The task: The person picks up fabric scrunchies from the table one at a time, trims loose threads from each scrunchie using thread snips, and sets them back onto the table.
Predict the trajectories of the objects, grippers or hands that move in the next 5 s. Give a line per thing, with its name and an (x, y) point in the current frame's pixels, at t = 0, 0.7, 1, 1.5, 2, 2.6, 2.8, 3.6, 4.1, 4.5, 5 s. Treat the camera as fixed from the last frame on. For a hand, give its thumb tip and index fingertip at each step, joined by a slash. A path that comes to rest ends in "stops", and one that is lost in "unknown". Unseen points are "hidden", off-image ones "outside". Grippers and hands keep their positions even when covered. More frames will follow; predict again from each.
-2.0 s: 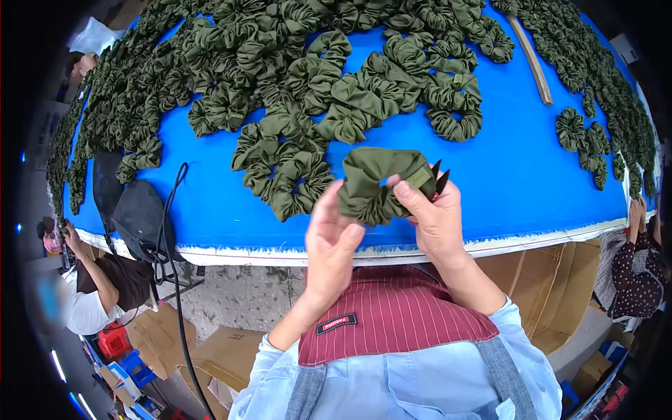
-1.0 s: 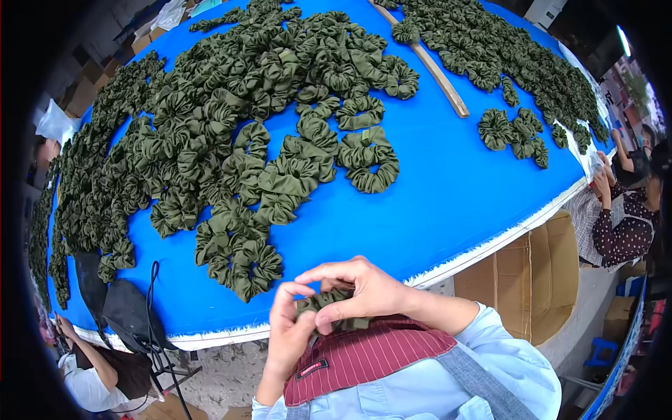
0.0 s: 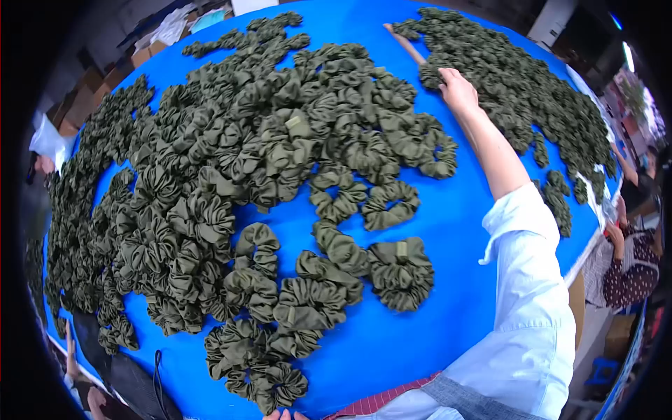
red-handled thread snips: (527, 295) (492, 324) (476, 336) (364, 401) (371, 405) (380, 397) (363, 380) outside outside (371, 409) (382, 389)
olive green scrunchie: (276, 384) (276, 384) (276, 384) (284, 386) (334, 400) (340, 397) (338, 398) (327, 413) (324, 408) (341, 397) (323, 405)
left hand: (294, 410)/(282, 411) (298, 411)/(296, 411) outside (270, 404)/(261, 403) outside outside/(308, 413) outside outside outside (258, 418)/(254, 402) outside/(299, 413)
right hand: (441, 83)/(441, 74) (511, 119)/(510, 112) (453, 338)/(447, 328) (351, 407)/(341, 398) (342, 412)/(339, 401) (352, 404)/(350, 390) (344, 392)/(338, 380) outside outside outside/(343, 401) (365, 402)/(360, 379)

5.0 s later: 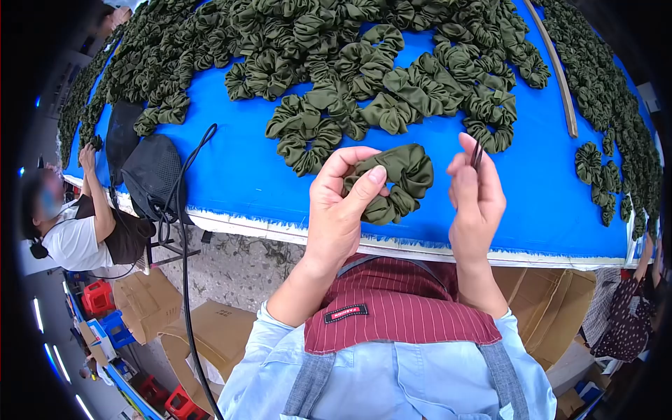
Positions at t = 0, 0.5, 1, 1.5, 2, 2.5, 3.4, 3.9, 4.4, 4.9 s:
red-handled thread snips: (476, 160) (426, 195) (459, 159) (431, 180) (411, 182) (471, 168) (567, 164) (601, 165) (540, 198) (436, 240)
olive green scrunchie: (390, 184) (383, 197) (391, 199) (386, 206) (387, 208) (391, 201) (386, 246) (558, 135) hidden hidden
olive green scrunchie: (490, 106) (490, 106) (490, 106) (490, 106) (490, 106) (490, 106) (490, 106) (490, 106) (505, 99) (423, 178)
left hand: (382, 174)/(378, 154) (388, 188)/(390, 175) (387, 188)/(387, 174) (379, 185)/(378, 171) (381, 186)/(381, 173) (376, 185)/(380, 171) (374, 248)/(371, 215) (406, 212)/(401, 168) (399, 210)/(400, 182) (415, 201)/(413, 175)
right hand: (453, 171)/(456, 144) (409, 188)/(408, 169) (435, 179)/(430, 160) (415, 192)/(414, 162) (412, 190)/(412, 167) (450, 173)/(456, 142) (397, 263)/(388, 220) (581, 144)/(582, 134) (501, 105)/(509, 100) (407, 209)/(419, 189)

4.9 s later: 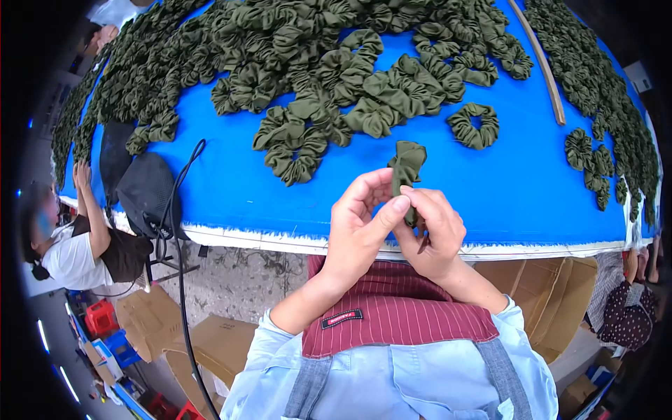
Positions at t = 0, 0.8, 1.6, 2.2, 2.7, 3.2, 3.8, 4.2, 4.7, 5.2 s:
red-handled thread snips: (424, 239) (433, 191) (394, 190) (431, 166) (418, 155) (389, 184) (391, 180) (392, 185) (389, 186) (412, 184)
olive green scrunchie: (407, 178) (367, 190) (356, 182) (376, 197) (375, 195) (373, 198) (373, 200) (370, 193) (368, 185) (373, 188)
left hand: (400, 202)/(396, 176) (378, 198)/(371, 184) (367, 198)/(365, 190) (361, 194)/(355, 176) (367, 189)/(363, 174) (373, 193)/(367, 180) (373, 194)/(368, 182) (372, 195)/(367, 180) (373, 193)/(369, 181) (360, 189)/(353, 170)
right hand: (393, 211)/(402, 190) (403, 191)/(399, 171) (400, 202)/(395, 186) (404, 176)/(402, 165) (406, 166)/(408, 146) (392, 196)/(390, 168) (394, 197)/(391, 174) (391, 201)/(391, 178) (386, 200)/(385, 179) (425, 177)/(427, 153)

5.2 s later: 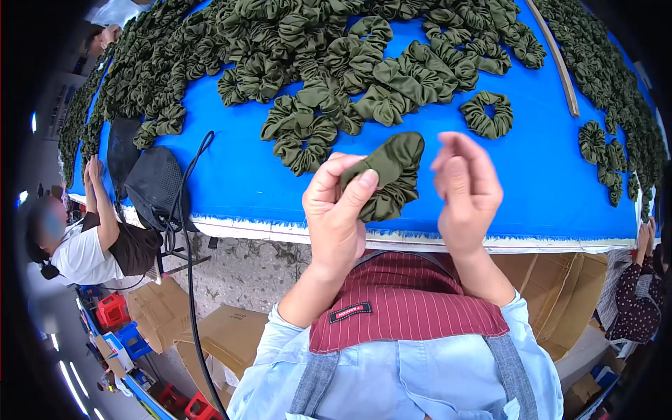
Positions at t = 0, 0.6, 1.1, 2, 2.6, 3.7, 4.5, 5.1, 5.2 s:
red-handled thread snips: (425, 174) (452, 172) (469, 154) (488, 134) (514, 148) (407, 169) (423, 162) (403, 170) (404, 169)
olive green scrunchie: (384, 177) (395, 162) (419, 217) (540, 37) stops
olive green scrunchie: (487, 114) (487, 114) (487, 114) (486, 111) (377, 171) (380, 178) stops
left hand: (371, 179)/(363, 159) (368, 185)/(379, 165) (359, 196)/(361, 181) (402, 208)/(404, 185) (373, 173)/(368, 149) (381, 172)/(364, 153) (382, 175)/(382, 161) stops
right hand: (438, 166)/(440, 142) (412, 181)/(415, 160) (413, 226)/(408, 201) (494, 129)/(492, 113) (475, 145)/(476, 125) (405, 186)/(399, 147) (409, 178)/(411, 154) (399, 187)/(405, 163) (401, 186)/(406, 163)

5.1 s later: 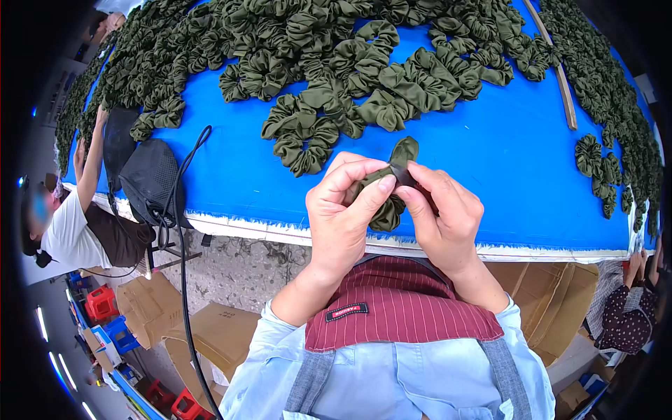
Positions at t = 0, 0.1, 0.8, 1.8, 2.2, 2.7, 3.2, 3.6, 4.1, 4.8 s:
red-handled thread snips: (406, 176) (407, 176) (427, 181) (409, 181) (433, 190) (459, 168) (427, 178) (414, 176) (474, 168) (457, 189)
olive green scrunchie: (385, 186) (385, 186) (371, 168) (391, 185) (394, 158) (406, 195) (390, 188) (390, 192) (396, 187) (387, 198)
left hand: (387, 183)/(387, 169) (389, 185)/(386, 171) (382, 184)/(373, 180) (393, 192)/(393, 171) (403, 199)/(406, 175) (391, 180)/(390, 158) (382, 172)/(386, 158) (387, 178)/(393, 164) (383, 178)/(389, 164) (398, 190)/(393, 171)
right hand: (402, 193)/(409, 170) (404, 192)/(410, 169) (411, 194)/(417, 173) (408, 195)/(416, 175) (419, 186)/(420, 168) (439, 178)/(433, 164) (421, 190)/(429, 160) (413, 189)/(416, 165) (466, 165)/(468, 144) (423, 189)/(421, 179)

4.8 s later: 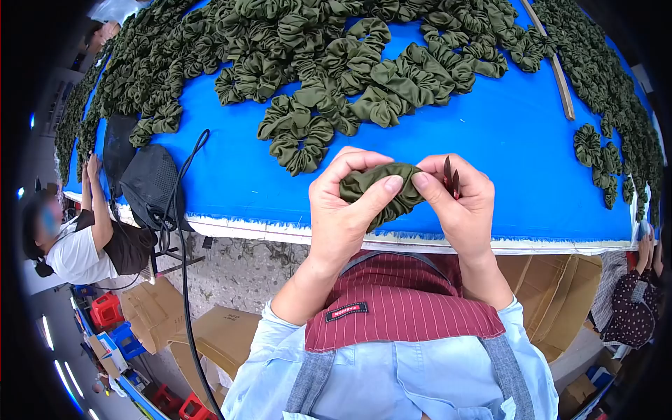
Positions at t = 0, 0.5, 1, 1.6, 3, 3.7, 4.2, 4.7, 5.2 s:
red-handled thread snips: (452, 181) (417, 185) (434, 178) (413, 178) (488, 181) (453, 191) (629, 141) hidden hidden
olive green scrunchie: (382, 193) (370, 176) (370, 176) (366, 171) (388, 213) (398, 199) (608, 97) hidden hidden
bunch of olive green scrunchies: (523, 49) (523, 49) (523, 49) (523, 49) (523, 49) (523, 49) (523, 49) (523, 49) (489, 42)
left hand: (391, 183)/(385, 166) (377, 181)/(374, 167) (377, 183)/(376, 180) (378, 189)/(378, 194) (325, 209)/(330, 220) (379, 214)/(378, 172) (390, 193)/(389, 160) (353, 211)/(349, 200) (353, 213)/(351, 203)
right hand: (417, 182)/(414, 172) (406, 197)/(408, 174) (423, 186)/(423, 165) (415, 193)/(413, 173) (466, 199)/(457, 174) (419, 202)/(416, 187) (627, 114)/(621, 115) (534, 30)/(542, 35) (502, 56)/(516, 52)

